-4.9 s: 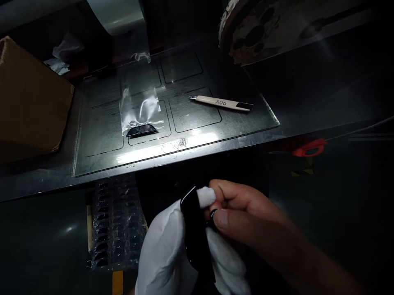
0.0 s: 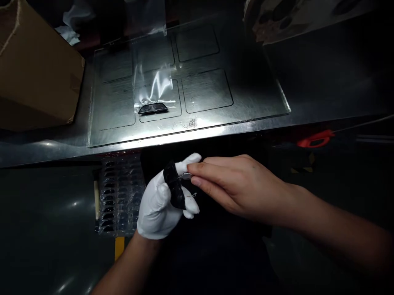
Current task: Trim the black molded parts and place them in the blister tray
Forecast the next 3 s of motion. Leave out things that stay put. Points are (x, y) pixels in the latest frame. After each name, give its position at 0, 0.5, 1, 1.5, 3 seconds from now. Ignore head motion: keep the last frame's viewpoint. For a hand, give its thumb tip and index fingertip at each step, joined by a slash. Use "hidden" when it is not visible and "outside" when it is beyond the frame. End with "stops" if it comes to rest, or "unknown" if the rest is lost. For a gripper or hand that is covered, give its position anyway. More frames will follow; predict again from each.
black molded plastic part: (174, 185) (171, 188) (162, 183) (178, 188) (169, 176)
cream utility knife: (190, 175) (187, 184) (198, 175) (191, 169) (205, 180)
left hand: (165, 181)/(187, 166) (161, 182)/(183, 170) (151, 177)/(174, 167) (173, 187)/(193, 176) (164, 174)/(173, 165)
right hand: (196, 182)/(187, 177) (195, 190)/(181, 181) (207, 181)/(185, 169) (203, 172)/(184, 161) (212, 184)/(208, 183)

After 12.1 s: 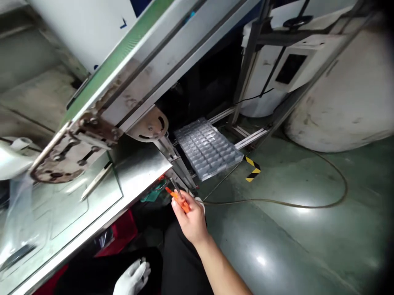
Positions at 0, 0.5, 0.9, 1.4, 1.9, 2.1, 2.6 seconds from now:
black molded plastic part: hidden (113, 286) outside outside (11, 239) (14, 238) (14, 238)
cream utility knife: (97, 181) (97, 181) (97, 181) (97, 181) (97, 181) (97, 181) (82, 196)
orange air blow gun: (181, 202) (159, 198) (139, 208) (139, 208) hidden hidden hidden
left hand: (144, 259)/(144, 261) (112, 282)/(118, 266) outside outside (8, 273)/(15, 256) outside outside
right hand: (176, 203)/(176, 193) (158, 201)/(165, 193) outside outside (25, 232)/(35, 228) (25, 228)/(35, 222) (63, 202)/(66, 200)

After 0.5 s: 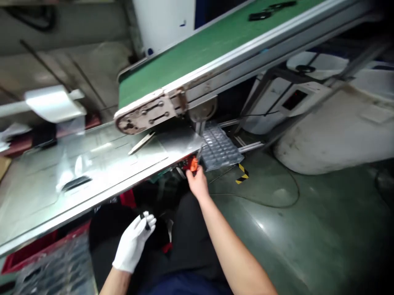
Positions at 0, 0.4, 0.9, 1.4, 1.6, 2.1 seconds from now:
black molded plastic part: (145, 221) (52, 258) (45, 194) (71, 167) stops
cream utility knife: (142, 143) (142, 143) (142, 143) (142, 143) (142, 143) (132, 149)
orange air blow gun: (193, 165) (183, 166) (183, 166) hidden hidden hidden
left hand: (147, 218)/(146, 211) (54, 259)/(69, 239) (52, 224)/(54, 207) (81, 187)/(84, 177) (73, 189)/(75, 178) (42, 178)/(50, 171)
right hand: (188, 169)/(191, 165) (76, 257)/(77, 250) (60, 198)/(66, 199) (82, 165)/(89, 165) (89, 160)/(93, 159) (124, 148)/(122, 148)

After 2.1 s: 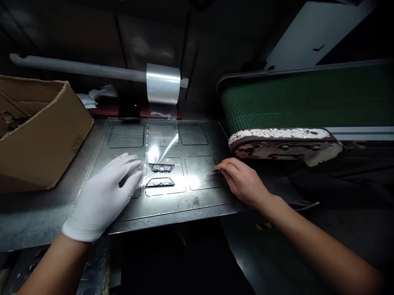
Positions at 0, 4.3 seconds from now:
left hand: (143, 174)/(145, 165) outside
right hand: (221, 169)/(213, 166) (188, 260)/(185, 262)

